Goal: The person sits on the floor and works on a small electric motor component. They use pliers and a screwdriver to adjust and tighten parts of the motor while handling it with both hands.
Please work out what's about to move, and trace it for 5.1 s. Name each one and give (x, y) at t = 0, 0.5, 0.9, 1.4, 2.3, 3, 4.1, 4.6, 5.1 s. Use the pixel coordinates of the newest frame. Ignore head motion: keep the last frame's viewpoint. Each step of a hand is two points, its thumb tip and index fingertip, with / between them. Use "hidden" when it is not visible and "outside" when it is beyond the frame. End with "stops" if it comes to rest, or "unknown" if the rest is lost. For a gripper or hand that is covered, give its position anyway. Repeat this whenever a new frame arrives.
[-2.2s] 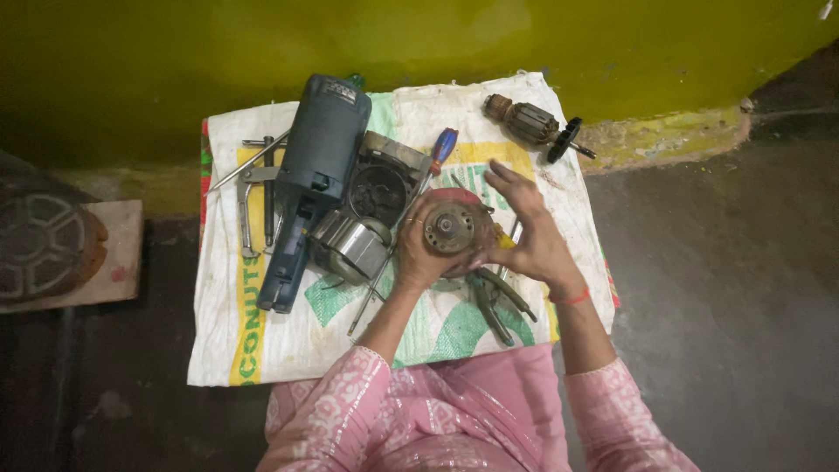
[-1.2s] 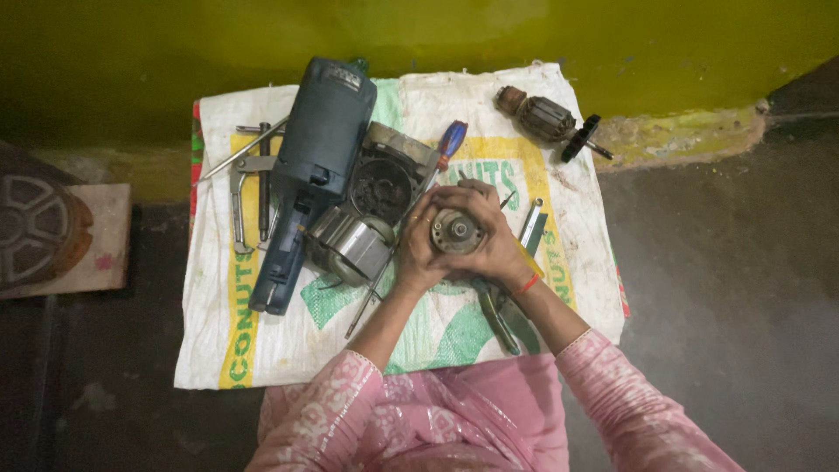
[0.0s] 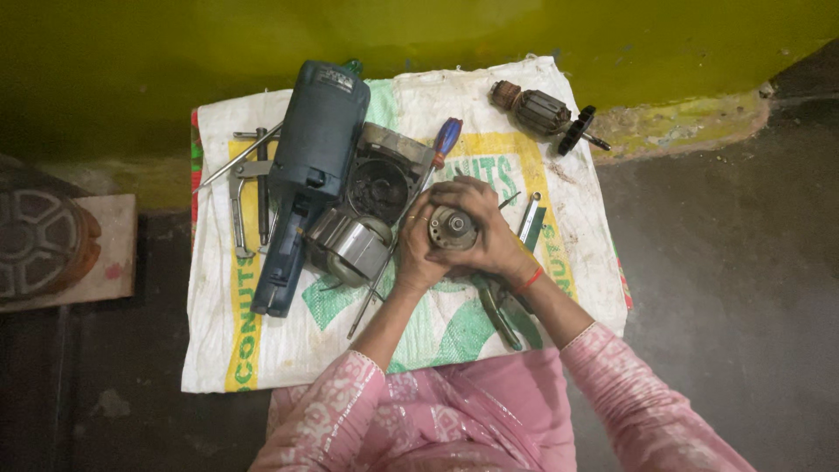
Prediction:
left hand: (467, 237)/(441, 193) (486, 262)/(454, 191) (478, 239)/(457, 197) (481, 236)/(455, 195) (480, 239)/(451, 196) (482, 240)/(449, 194) (475, 243)/(449, 188) (477, 239)/(450, 194) (469, 237)/(453, 194)
right hand: (435, 264)/(437, 199) (458, 254)/(457, 172) (477, 251)/(448, 185) (492, 236)/(465, 191) (498, 227)/(492, 207) (499, 220)/(491, 203) (477, 220)/(472, 197) (484, 220)/(471, 195) (469, 247)/(470, 197)

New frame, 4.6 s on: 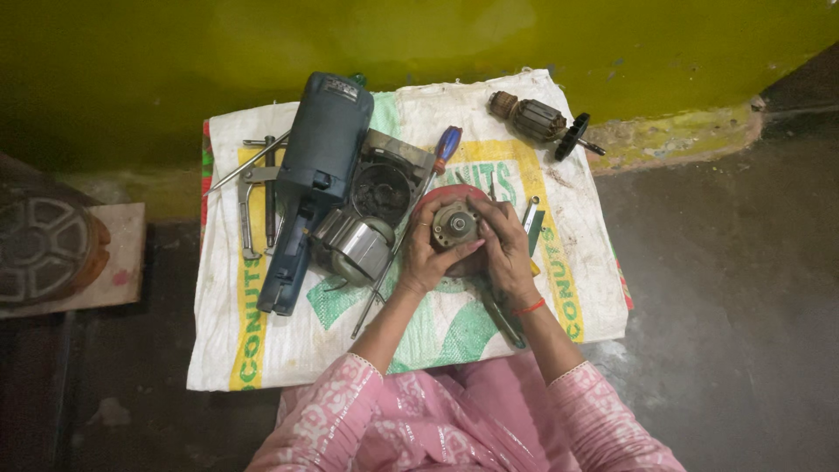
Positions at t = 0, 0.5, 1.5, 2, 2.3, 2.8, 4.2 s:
red motor assembly with metal end cap: (455, 229) (459, 231) (468, 222) (467, 216) (465, 220) (469, 228) (463, 234)
left hand: (478, 243)/(452, 199) (470, 240)/(455, 200) (500, 238)/(476, 194) (490, 218)/(467, 186) (488, 217)/(467, 188) (473, 224)/(463, 191) (463, 237)/(462, 187)
right hand: (484, 224)/(472, 200) (471, 250)/(472, 201) (481, 246)/(490, 189) (493, 246)/(514, 192) (495, 244)/(519, 193) (543, 235)/(564, 217) (495, 264)/(488, 249)

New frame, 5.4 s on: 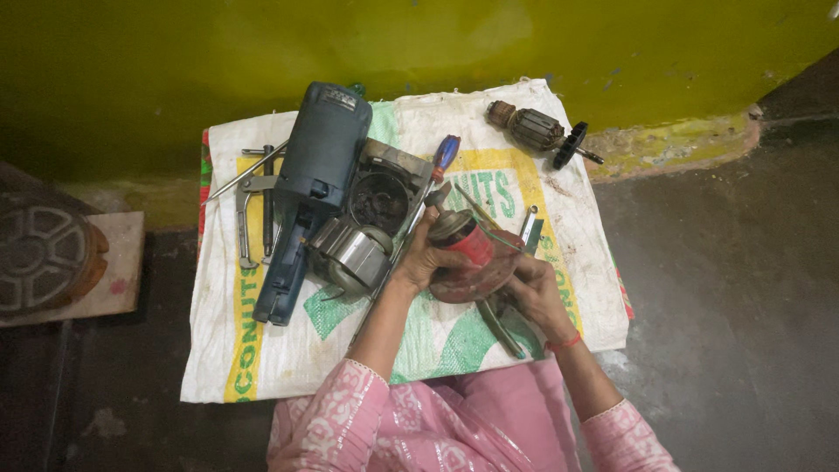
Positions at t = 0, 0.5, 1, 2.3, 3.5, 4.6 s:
red motor assembly with metal end cap: (465, 246) (459, 245) (448, 237) (455, 234) stops
left hand: (469, 264)/(456, 209) (456, 254)/(444, 198) (399, 204)/(447, 206) (420, 200)/(446, 201) (465, 237)/(448, 199) (476, 247)/(446, 201)
right hand: (497, 274)/(492, 271) (491, 272)/(499, 254) (474, 264)/(482, 252) (481, 254)/(479, 240) (510, 239)/(480, 235) (486, 243)/(492, 222)

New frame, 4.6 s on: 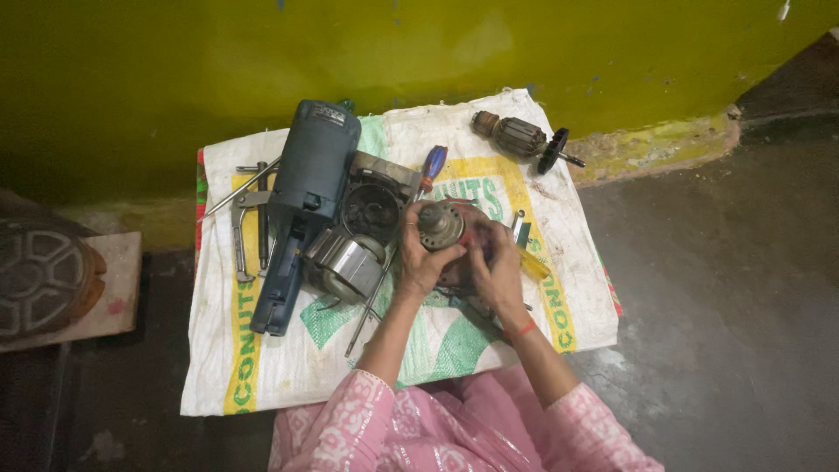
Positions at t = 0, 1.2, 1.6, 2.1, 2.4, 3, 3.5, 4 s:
yellow-handled screwdriver: (531, 262) (517, 272) (519, 280) (523, 283) (522, 283) (503, 281) (520, 293) (527, 284)
left hand: (464, 248)/(434, 205) (460, 238)/(440, 197) (461, 239)/(440, 197) (462, 243)/(441, 196) (445, 216)/(441, 196) stops
right hand: (474, 245)/(479, 224) (525, 286)/(527, 271) (531, 299)/(534, 281) (535, 303)/(540, 287) (533, 301)/(536, 285) (510, 305)/(507, 282) (532, 317)/(529, 295) (540, 306)/(536, 288)

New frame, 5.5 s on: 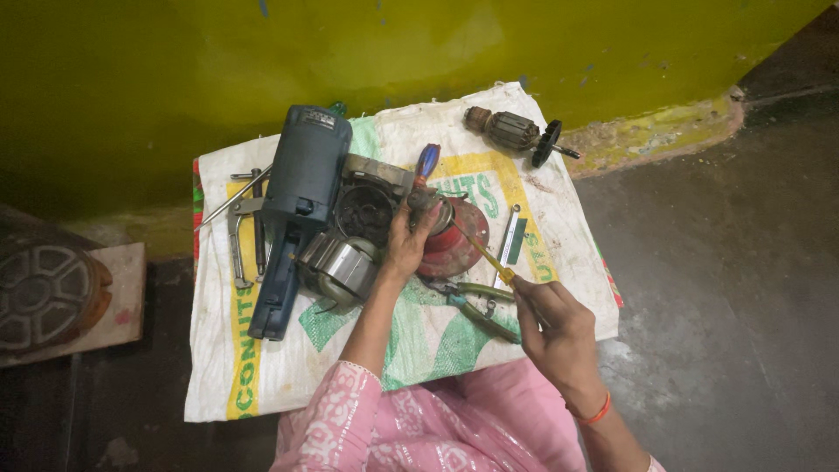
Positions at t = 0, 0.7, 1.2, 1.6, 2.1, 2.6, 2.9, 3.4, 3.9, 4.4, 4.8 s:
yellow-handled screwdriver: (507, 275) (485, 284) (499, 290) (508, 288) (516, 285) (501, 281) (509, 284) (520, 282) (520, 283) (527, 287) (526, 291)
left hand: (435, 209)/(434, 193) (454, 233)/(437, 197) (474, 246)/(463, 206) (463, 249)/(475, 208) (466, 251)/(472, 211) (460, 246)/(455, 202) (456, 249)/(456, 206) (461, 249)/(462, 205) (464, 245)/(469, 201) (473, 244)/(477, 203) (467, 250)/(473, 206)
right hand: (516, 299)/(514, 279) (487, 311)/(490, 295) (503, 314)/(507, 301) (517, 310)/(519, 300) (528, 303)/(526, 291) (514, 302)/(514, 293) (523, 303)/(522, 292) (536, 303)/(531, 291) (532, 300)/(529, 290) (540, 302)/(537, 294) (537, 309)/(534, 298)

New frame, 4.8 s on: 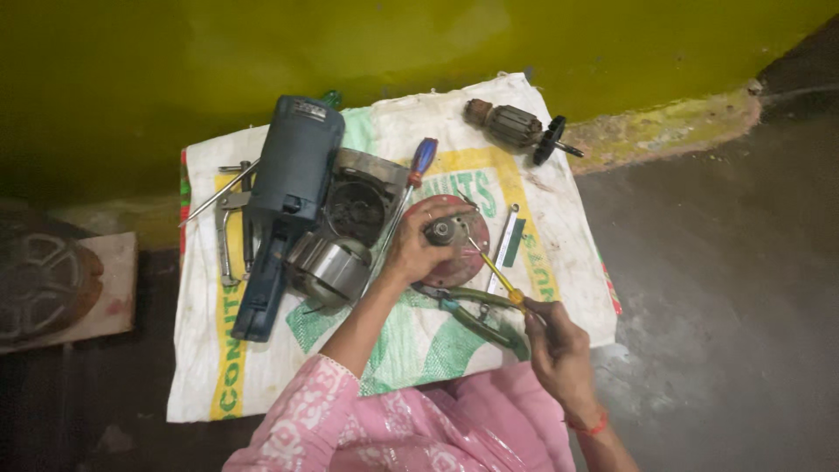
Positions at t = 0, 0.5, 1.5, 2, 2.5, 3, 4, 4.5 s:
yellow-handled screwdriver: (516, 298) (519, 293) (520, 287) (521, 289) (525, 287) (527, 284) (528, 287) (547, 283)
right hand: (527, 316)/(524, 304) (534, 311)/(527, 298) (540, 308)/(535, 297) (536, 308)/(532, 297) (541, 305)/(536, 294) (544, 301)/(539, 292) (546, 307)/(537, 299) (568, 298)/(559, 286)

